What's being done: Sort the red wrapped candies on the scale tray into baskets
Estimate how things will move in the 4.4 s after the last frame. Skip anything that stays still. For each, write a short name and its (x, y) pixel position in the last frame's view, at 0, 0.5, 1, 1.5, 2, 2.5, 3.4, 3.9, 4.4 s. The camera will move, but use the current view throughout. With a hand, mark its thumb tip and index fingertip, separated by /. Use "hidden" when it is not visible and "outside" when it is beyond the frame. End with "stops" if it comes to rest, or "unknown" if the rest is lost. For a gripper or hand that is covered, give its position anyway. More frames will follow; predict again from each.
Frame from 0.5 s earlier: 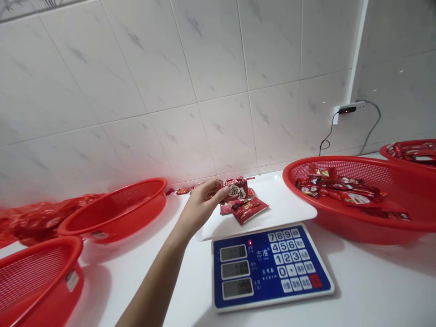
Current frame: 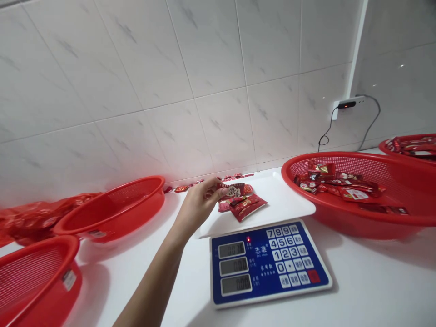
dark red candy packet with gold lettering: (233, 192) (230, 181) (247, 178) (244, 183) (243, 182) (232, 179) (244, 197) stops
small red and white candy: hidden hidden hidden hidden hidden hidden hidden (345, 182) (234, 183)
left hand: (229, 189)/(224, 197) (225, 185)/(226, 190) (241, 188)/(238, 176) (247, 189)/(241, 198) (240, 187)/(234, 200) (230, 185)/(223, 201) (209, 179)/(205, 193) (213, 180)/(209, 189) (237, 191)/(234, 196)

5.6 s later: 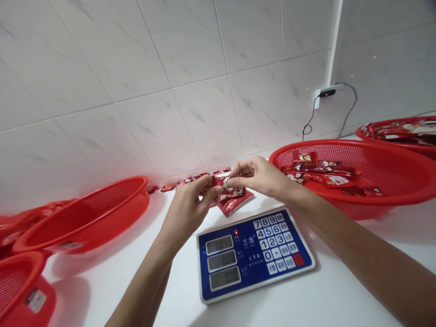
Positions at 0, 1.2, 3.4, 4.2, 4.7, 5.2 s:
small red and white candy: (221, 181) (216, 191) (216, 191) hidden hidden hidden
red candy packet with gold patch: hidden hidden (345, 191) (232, 166) (221, 184) (225, 189)
left hand: (220, 186)/(214, 199) (202, 178)/(202, 181) (204, 184)/(206, 189) (218, 182)/(220, 180) (220, 190)/(220, 196) (206, 181)/(208, 181)
right hand: (224, 185)/(228, 182) (242, 163)/(237, 158) (344, 172)/(338, 171) (221, 175)/(231, 165) (211, 181)/(221, 184) (227, 184)/(228, 175)

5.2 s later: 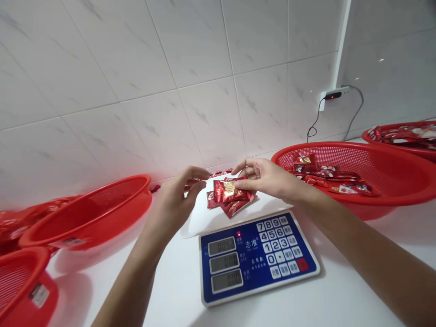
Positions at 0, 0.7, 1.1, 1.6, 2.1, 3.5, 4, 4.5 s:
red candy packet with gold patch: (228, 190) (223, 183) (202, 213) (202, 213) (202, 213) hidden hidden hidden
left hand: (210, 181)/(212, 181) (219, 182)/(216, 195) (201, 181)/(197, 193) (200, 176)/(198, 187) (215, 178)/(210, 180) unknown
right hand: (230, 185)/(232, 176) (233, 176)/(237, 169) (254, 155)/(258, 149) (253, 158)/(256, 152) (254, 158)/(255, 153) (271, 160)/(271, 155) (294, 179)/(291, 172) (332, 187)/(322, 177)

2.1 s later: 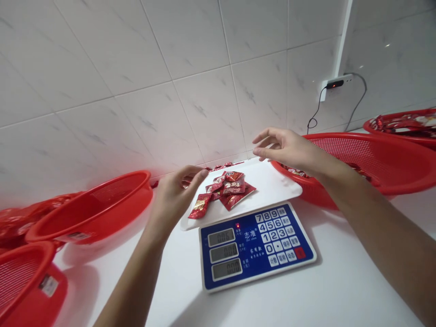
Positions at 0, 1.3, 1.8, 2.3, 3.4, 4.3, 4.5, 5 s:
red cartoon packet with pale yellow back: hidden hidden hidden hidden (222, 174) (224, 167) (221, 167) (232, 175)
right hand: (251, 151)/(253, 146) (269, 153)/(269, 148) (293, 171)/(289, 165) (330, 179)/(321, 169) (220, 196)/(219, 172) (230, 164)/(230, 163) (234, 167)/(232, 163) (236, 167)/(233, 159)

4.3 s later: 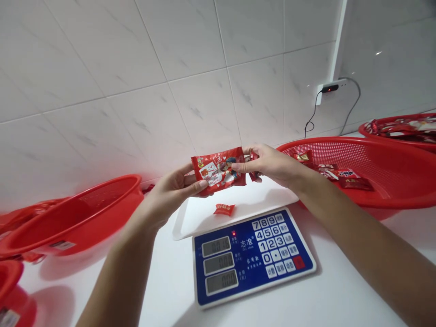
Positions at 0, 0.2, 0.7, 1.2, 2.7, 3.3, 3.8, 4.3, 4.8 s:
red cartoon packet with pale yellow back: (219, 171) (216, 172) (228, 179) (225, 174) (225, 193) stops
small orange-red candy: (224, 210) (224, 210) (224, 210) (224, 210) (222, 177) (219, 172) (215, 179) hidden hidden
small dark red candy packet: (253, 165) (253, 166) (252, 163) (255, 162) (244, 164) (243, 169) (244, 167) (225, 183) (223, 186)
left hand: (217, 181)/(216, 164) (214, 181)/(210, 169) (215, 175)/(214, 173) (221, 179)/(215, 175) (221, 174)/(220, 181) (225, 176)/(217, 180) (214, 178)/(209, 185) (224, 181)/(219, 192) (221, 187)/(215, 191)
right hand: (225, 168)/(226, 167) (230, 172)/(228, 167) (232, 171)/(229, 162) (234, 160)/(236, 155) (214, 173)/(228, 172) (219, 181)/(223, 174) (224, 170)/(231, 174) (218, 205)/(208, 193) (219, 196)/(220, 199)

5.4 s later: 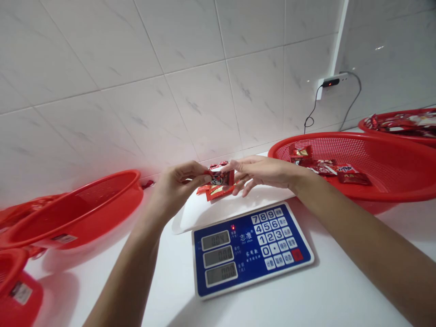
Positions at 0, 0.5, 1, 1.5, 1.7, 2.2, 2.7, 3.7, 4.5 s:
small dark red candy packet: (221, 177) (221, 173) (214, 171) (210, 187) stops
orange-red packet with gold print: hidden hidden hidden hidden hidden hidden (219, 159) (223, 179) (204, 159)
bunch of large dark red packets: (352, 174) (352, 174) (347, 178) (342, 181) (340, 183) (301, 171) (233, 151) (234, 165) (240, 158)
left hand: (212, 178)/(211, 180) (224, 176)/(221, 181) (214, 169)/(213, 177) (199, 172)/(200, 178) (201, 172)/(203, 179) (203, 173)/(204, 179) (210, 165)/(214, 171) (221, 165)/(226, 175) (207, 166)/(203, 166)
right hand: (223, 168)/(220, 181) (226, 174)/(223, 161) (254, 154)/(252, 147) (317, 177)/(316, 166) (322, 180)/(312, 172) unknown

